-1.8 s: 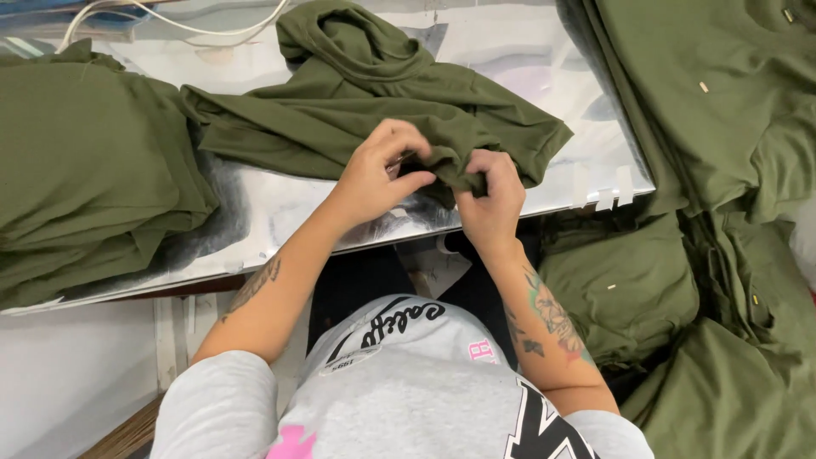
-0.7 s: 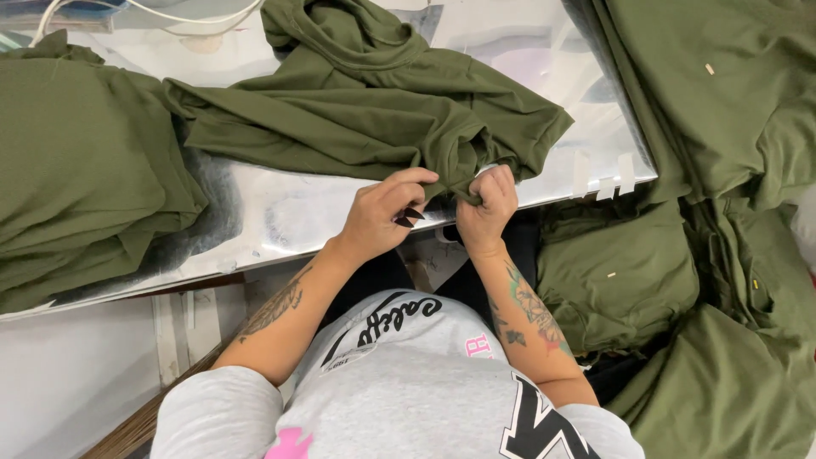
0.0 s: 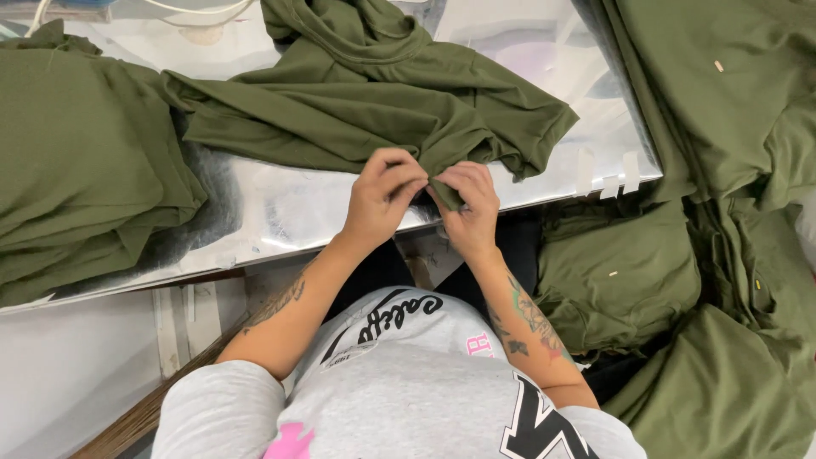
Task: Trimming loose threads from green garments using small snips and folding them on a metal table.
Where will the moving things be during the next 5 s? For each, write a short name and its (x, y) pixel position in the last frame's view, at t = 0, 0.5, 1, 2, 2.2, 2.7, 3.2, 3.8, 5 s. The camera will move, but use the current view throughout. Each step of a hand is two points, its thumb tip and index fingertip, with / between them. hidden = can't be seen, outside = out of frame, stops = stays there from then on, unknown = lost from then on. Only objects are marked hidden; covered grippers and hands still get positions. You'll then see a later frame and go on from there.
small black thread snips: (390, 198) (362, 192) (383, 197) (421, 208) (426, 209) (420, 208) (438, 217) hidden (419, 235)
left hand: (422, 176)/(426, 177) (396, 175)/(399, 177) (412, 186)/(415, 188) (416, 210)/(420, 199) (418, 211)/(426, 201) (412, 210)/(420, 200) (429, 218)/(438, 209) (426, 248)/(433, 210) (436, 213)/(441, 213)
right hand: (431, 180)/(433, 175) (436, 181)/(438, 178) (408, 220)/(449, 179) (445, 190)/(439, 193) (439, 192)/(438, 193) (453, 201)/(452, 204) (450, 193)/(452, 199) (436, 241)/(451, 207) (441, 218)/(458, 215)

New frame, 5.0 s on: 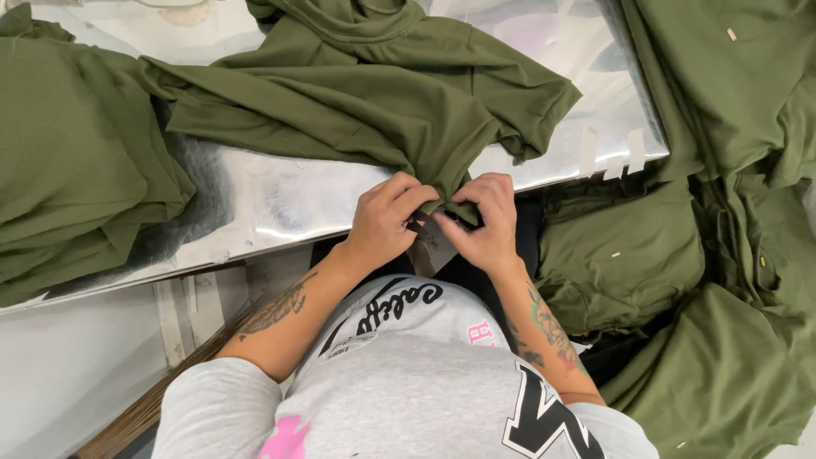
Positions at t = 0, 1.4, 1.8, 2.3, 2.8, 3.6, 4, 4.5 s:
small black thread snips: (414, 223) (408, 206) (391, 185) (398, 215) (400, 202) (406, 199) (411, 202) (386, 171)
left hand: (432, 200)/(437, 199) (439, 191)/(447, 191) (424, 182)/(432, 177) (422, 193)/(422, 188) (415, 188)/(417, 190) (421, 178)/(427, 173) (419, 182)/(426, 181) (418, 173)/(421, 170)
right hand: (437, 204)/(455, 201) (455, 203)/(470, 203) (445, 196)/(461, 198) (430, 193)/(443, 195) (430, 188)/(427, 192) (439, 186)/(449, 176) (429, 193)/(432, 170) (434, 186)/(428, 170)

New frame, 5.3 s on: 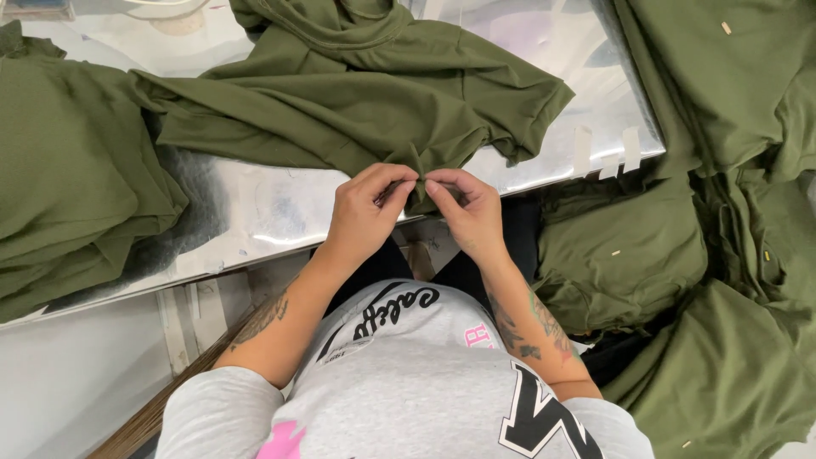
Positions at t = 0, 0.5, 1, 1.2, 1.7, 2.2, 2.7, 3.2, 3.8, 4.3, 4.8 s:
olive green T-shirt: (367, 92) (366, 89) (369, 90) (369, 91) (366, 90) (370, 99) (361, 92) (377, 92) (384, 101) (368, 88) (374, 86)
small black thread snips: (385, 194) (398, 196) (385, 194) (386, 196) (383, 203) (286, 178) (203, 156) (224, 147) (274, 174) (303, 188) (334, 202)
left hand: (409, 182)/(414, 179) (412, 189)/(422, 163) (408, 182)/(413, 180) (408, 186)/(414, 181) (410, 189)/(416, 185) (346, 175)/(336, 131) (219, 145)/(200, 128) (237, 142)/(221, 141) (294, 170)/(296, 147) (253, 152)/(226, 131) (359, 188)/(323, 147)
right hand: (428, 183)/(425, 175) (429, 183)/(424, 183) (423, 190)/(421, 186) (419, 189)/(418, 187) (439, 170)/(432, 184) (526, 123)/(539, 107) (559, 58)/(570, 25) unknown

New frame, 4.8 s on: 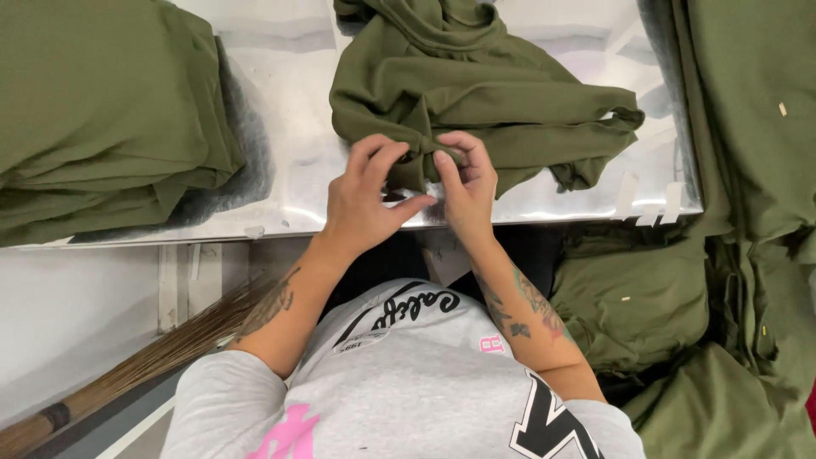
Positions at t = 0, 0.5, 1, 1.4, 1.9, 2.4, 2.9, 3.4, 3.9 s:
small black thread snips: (393, 198) (356, 191) (366, 215) (360, 193) (392, 208) (360, 188) stops
left hand: (417, 189)/(399, 143) (372, 160)/(395, 150) (406, 209)/(394, 188) (393, 170)/(401, 174) (412, 196)/(416, 185) (386, 178)/(394, 175) (395, 182)/(398, 172) stops
right hand: (440, 150)/(443, 143) (417, 175)/(434, 153) (420, 174)/(443, 192) (420, 175)/(444, 193) (429, 173)/(448, 182) (406, 184)/(416, 170) (414, 184)/(406, 189) (414, 183)/(416, 176) (409, 191)/(414, 186)

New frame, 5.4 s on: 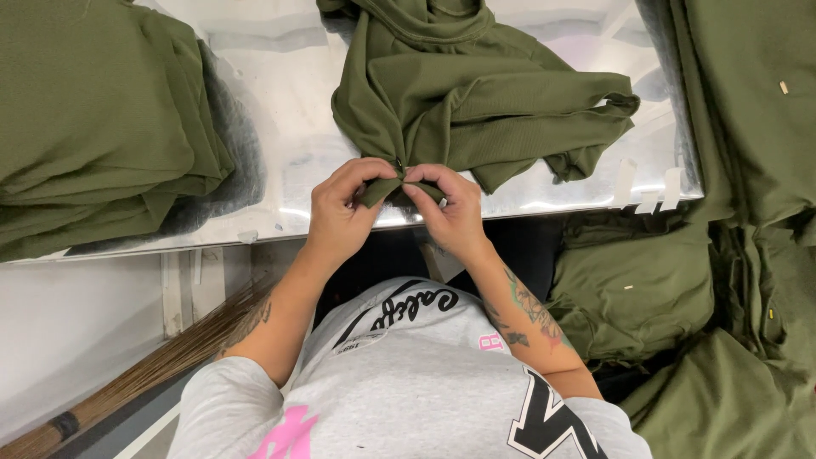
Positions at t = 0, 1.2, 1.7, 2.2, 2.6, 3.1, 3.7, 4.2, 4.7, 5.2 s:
olive green T-shirt: (451, 89) (397, 66) outside (494, 65) (474, 83) (470, 69) (463, 70) stops
small black thread snips: (356, 195) hidden hidden hidden hidden (464, 185) (437, 176) (368, 168) (441, 201) (435, 198)
left hand: (389, 183)/(393, 175) (184, 110)/(170, 85) unknown
right hand: (406, 184)/(410, 182) (569, 116)/(603, 86) (740, 5)/outside (556, 177)/(563, 162) (538, 195)/(548, 172) (521, 180)/(532, 206) (486, 192)/(489, 183) (480, 191)/(483, 180) (479, 201)/(490, 186) (497, 192)/(506, 204)

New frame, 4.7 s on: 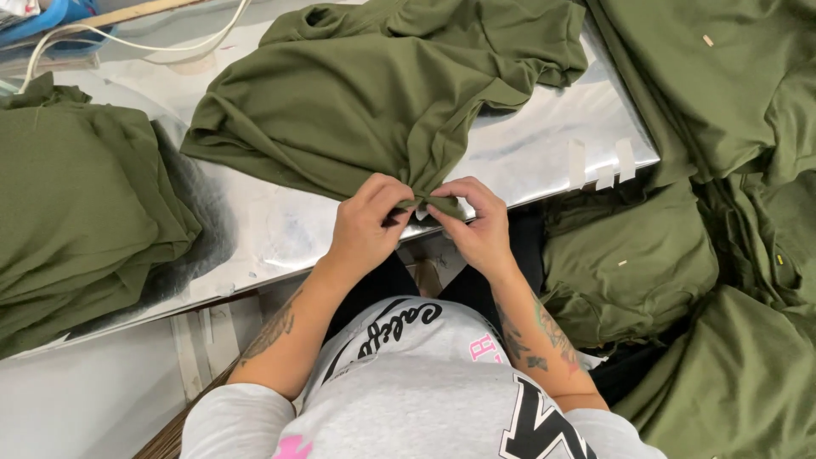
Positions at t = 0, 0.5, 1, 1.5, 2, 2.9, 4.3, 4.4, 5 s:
small black thread snips: (391, 217) (386, 214) (380, 212) (374, 210) (378, 217) (385, 221) (403, 234) (403, 231) (410, 212)
left hand: (410, 203)/(413, 198) (410, 202)/(424, 201) (403, 198)/(422, 195) (414, 203)/(419, 193) (409, 199)/(391, 181) (407, 198)/(416, 194) (401, 204)/(409, 205) (401, 204)/(410, 205) (413, 216)/(408, 199)
right hand: (427, 209)/(433, 194) (439, 198)/(449, 207) (434, 204)/(439, 211) (427, 202)/(431, 195) (427, 200)/(432, 194) (424, 206)/(427, 201) (422, 200)/(431, 191) stops

